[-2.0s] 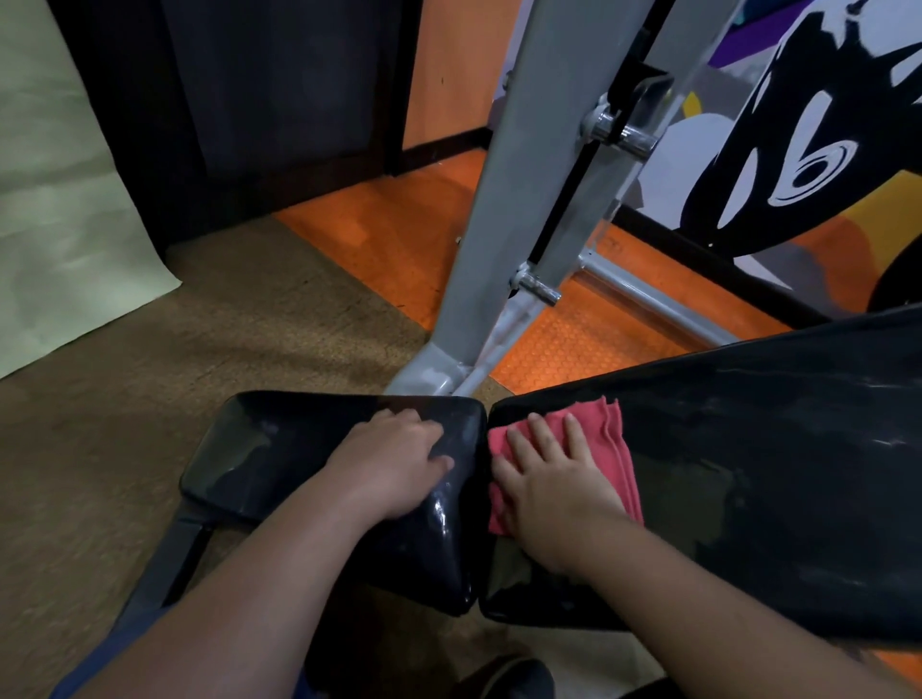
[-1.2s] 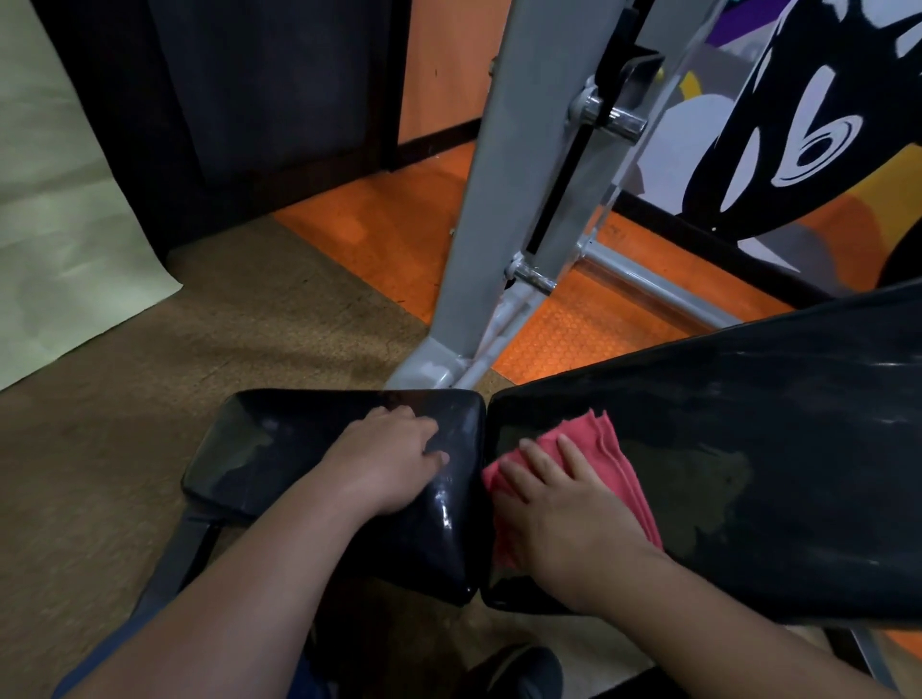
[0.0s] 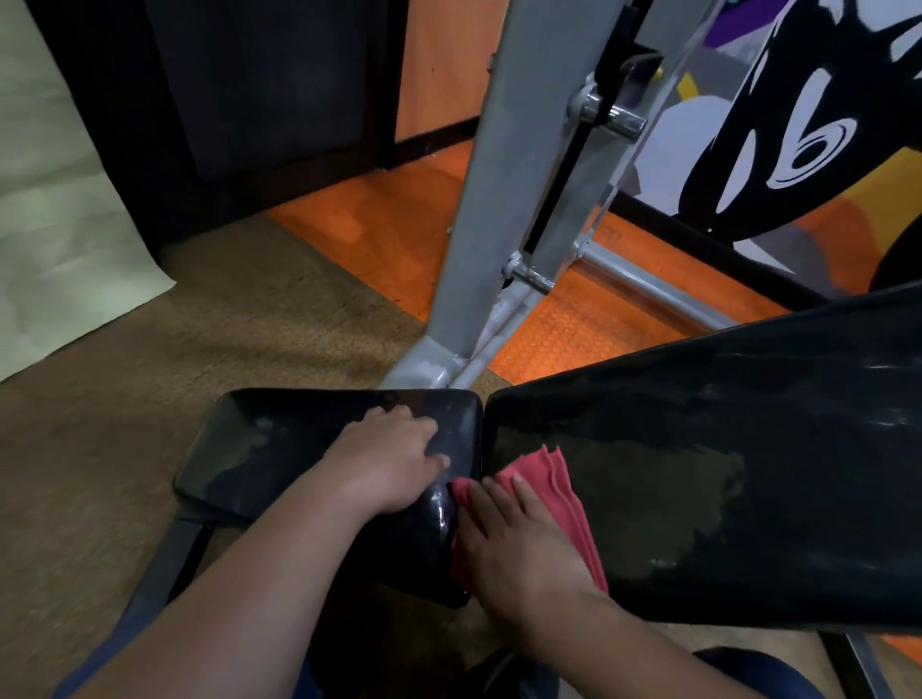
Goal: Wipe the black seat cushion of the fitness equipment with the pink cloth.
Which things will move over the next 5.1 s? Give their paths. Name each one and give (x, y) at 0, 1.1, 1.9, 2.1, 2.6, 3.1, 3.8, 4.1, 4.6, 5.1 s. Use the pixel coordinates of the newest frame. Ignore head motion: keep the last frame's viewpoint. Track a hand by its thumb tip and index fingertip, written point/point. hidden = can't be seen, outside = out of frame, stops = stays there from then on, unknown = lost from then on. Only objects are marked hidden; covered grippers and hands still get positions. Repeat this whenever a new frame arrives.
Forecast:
pink cloth: (527, 525) (443, 499) (460, 456) (460, 455) (462, 451) (456, 416) (438, 435) (425, 452) (433, 450) (435, 458)
left hand: (451, 449)/(432, 433) (434, 443)/(420, 430) (436, 436)/(426, 434) (422, 424)/(406, 414) (430, 422)/(415, 408) (419, 427)/(413, 421) (388, 421)/(380, 410) (381, 423)/(372, 410) (380, 429)/(369, 422) (374, 424)/(353, 417)
right hand: (471, 557)/(452, 481) (384, 523)/(415, 453) (393, 465)/(429, 409) (406, 442)/(443, 401) (421, 431)/(446, 405) (397, 420)/(418, 376) (392, 445)/(404, 400) (376, 467)/(386, 415) (380, 454)/(402, 404) (392, 463)/(405, 412)

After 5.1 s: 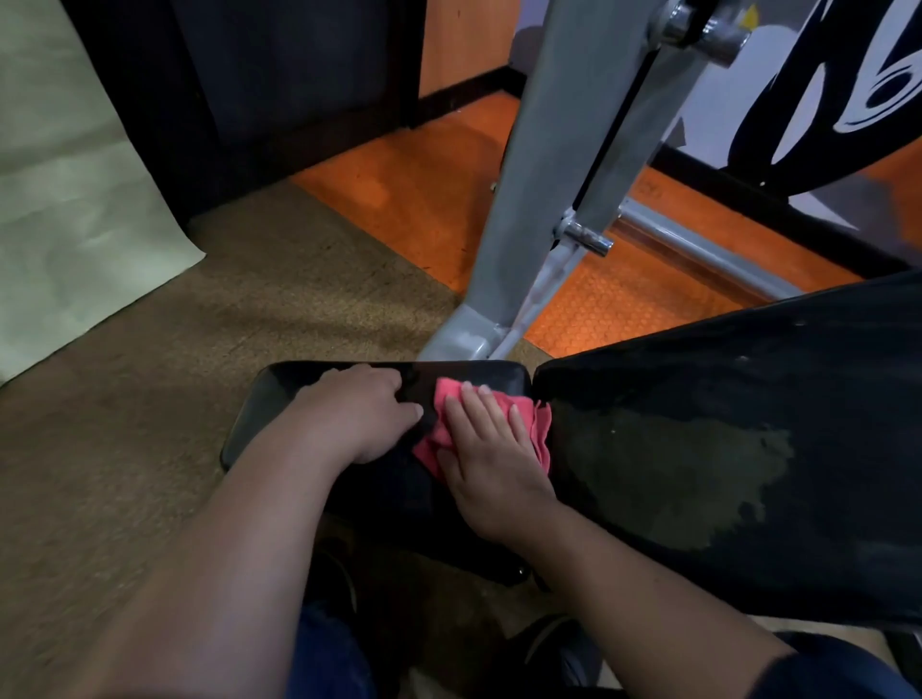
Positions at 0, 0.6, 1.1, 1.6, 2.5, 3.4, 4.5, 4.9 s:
pink cloth: (486, 434) (484, 455) (473, 497) (468, 483) (465, 480) (467, 428) (461, 403) (464, 384)
right hand: (441, 440)/(452, 386) (437, 468)/(446, 403) (423, 530)/(422, 453) (408, 506)/(416, 432) (415, 497)/(417, 430) (423, 439)/(426, 387) (419, 410)/(417, 369) (419, 387)/(416, 353)

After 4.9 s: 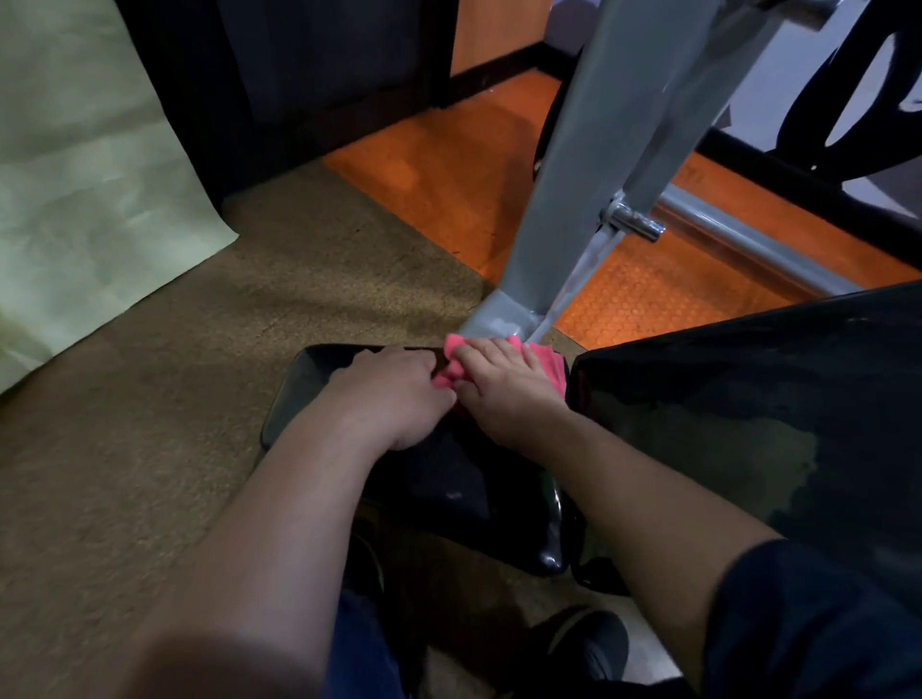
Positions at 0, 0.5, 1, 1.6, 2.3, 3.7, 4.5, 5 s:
pink cloth: (503, 373) (486, 401) (486, 412) (476, 448) (491, 472) (455, 442) (470, 395) (466, 392)
left hand: (459, 382)/(441, 375) (457, 385)/(448, 371) (455, 380)/(439, 372) (451, 386)/(432, 372) (438, 387)/(424, 373) (387, 395)/(379, 370) (391, 394)/(380, 373) (393, 395)/(382, 382)
right hand: (457, 375)/(454, 339) (435, 416)/(423, 366) (426, 429)/(418, 374) (433, 473)/(415, 413) (454, 502)/(433, 443) (405, 470)/(392, 412) (425, 404)/(417, 361) (429, 403)/(413, 364)

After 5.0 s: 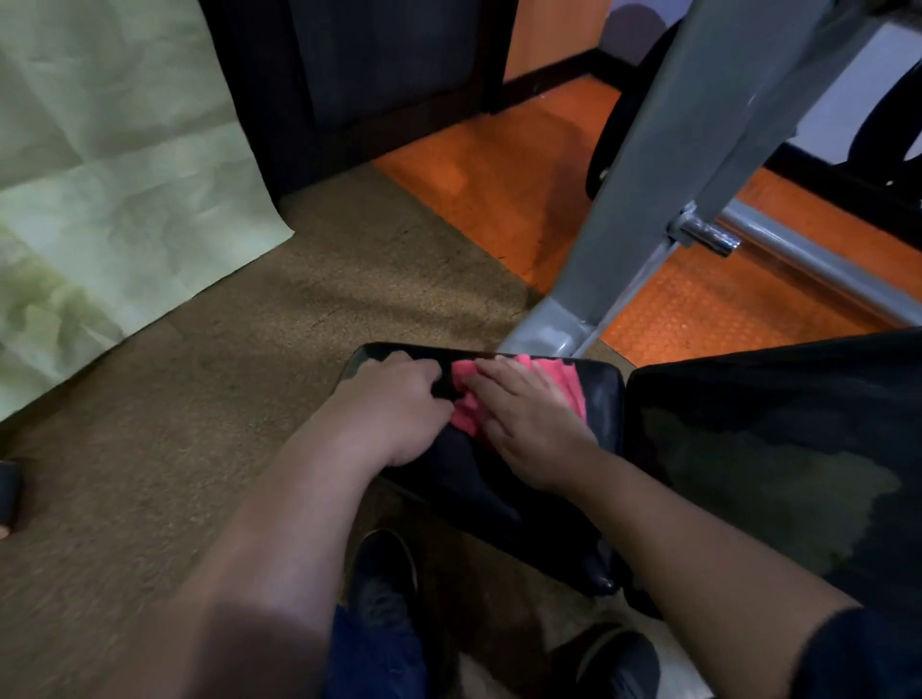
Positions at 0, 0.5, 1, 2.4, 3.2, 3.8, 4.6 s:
pink cloth: (519, 398) (509, 374) (513, 375) (511, 421) (491, 460) (478, 460) (472, 446)
left hand: (450, 396)/(438, 383) (448, 393)/(439, 386) (443, 391)/(432, 384) (425, 387)/(421, 377) (426, 389)/(423, 378) (425, 390)/(422, 383) (425, 387)/(420, 374)
right hand: (482, 407)/(466, 367) (464, 376)/(452, 339) (470, 374)/(456, 338) (474, 438)/(450, 388) (457, 502)/(423, 443) (437, 510)/(407, 449) (418, 474)/(398, 414)

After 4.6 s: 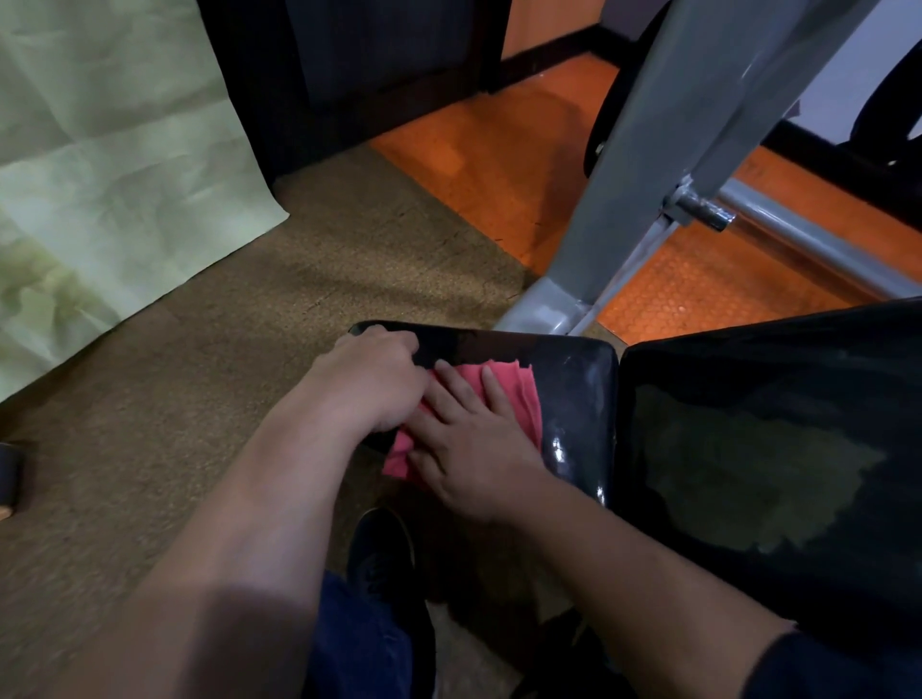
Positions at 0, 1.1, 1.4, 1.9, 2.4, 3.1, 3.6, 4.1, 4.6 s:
pink cloth: (467, 421) (472, 392) (474, 375) (486, 355) (473, 368) (473, 365) (462, 390) (437, 414) (440, 411)
left hand: (419, 362)/(416, 350) (416, 364)/(417, 364) (393, 361)/(394, 344) (380, 366)/(378, 347) (386, 361)/(383, 346) (385, 356)/(383, 345) (377, 359)/(376, 340) (374, 358)/(379, 335) (357, 369)/(365, 337)
right hand: (413, 448)/(394, 390) (429, 409)/(419, 357) (430, 383)/(423, 338) (441, 348)/(434, 318) (434, 371)/(423, 332) (433, 369)/(422, 330) (431, 411)/(407, 369) (404, 453)/(372, 404) (403, 446)/(377, 395)

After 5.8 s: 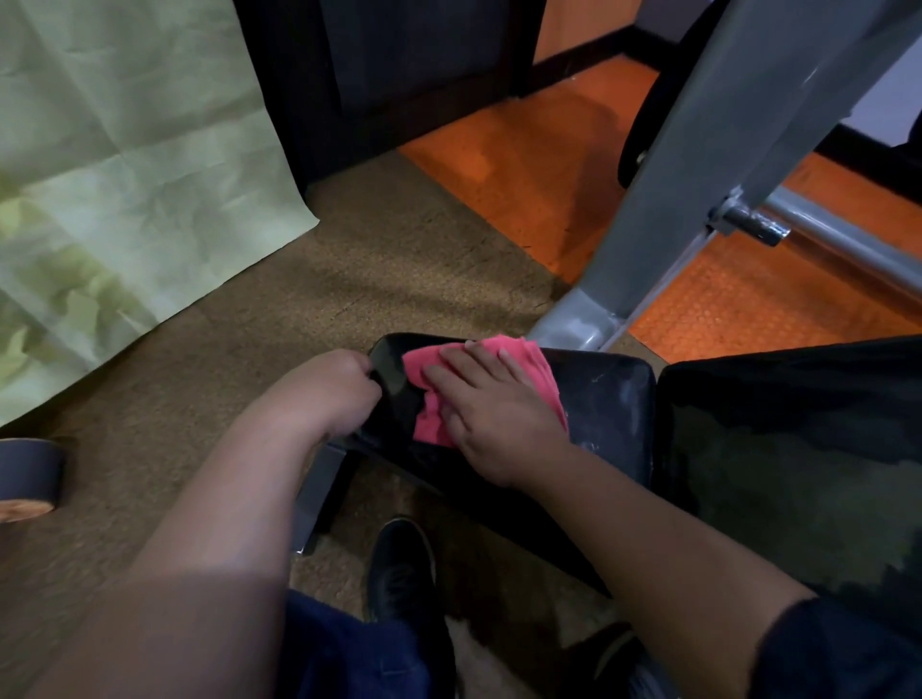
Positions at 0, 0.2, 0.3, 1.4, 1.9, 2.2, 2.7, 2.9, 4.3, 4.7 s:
pink cloth: (484, 393) (486, 397) (481, 379) (464, 384) (451, 415) (459, 422) (441, 423) (447, 419) (442, 381) (445, 364)
left hand: (370, 387)/(384, 390) (369, 385)/(382, 386) (369, 385)/(385, 387) (366, 378)/(375, 386) (363, 373)/(375, 375) (360, 378)/(373, 377) (355, 372)/(371, 366) (350, 369)/(365, 360) (358, 362)/(366, 372) (361, 356)/(364, 356)
right hand: (446, 404)/(427, 358) (454, 412)/(434, 368) (441, 382)/(430, 342) (429, 390)/(407, 349) (423, 453)/(394, 405) (438, 460)/(403, 419) (406, 475)/(374, 424) (416, 462)/(386, 419) (410, 396)/(383, 358) (414, 369)/(389, 344)

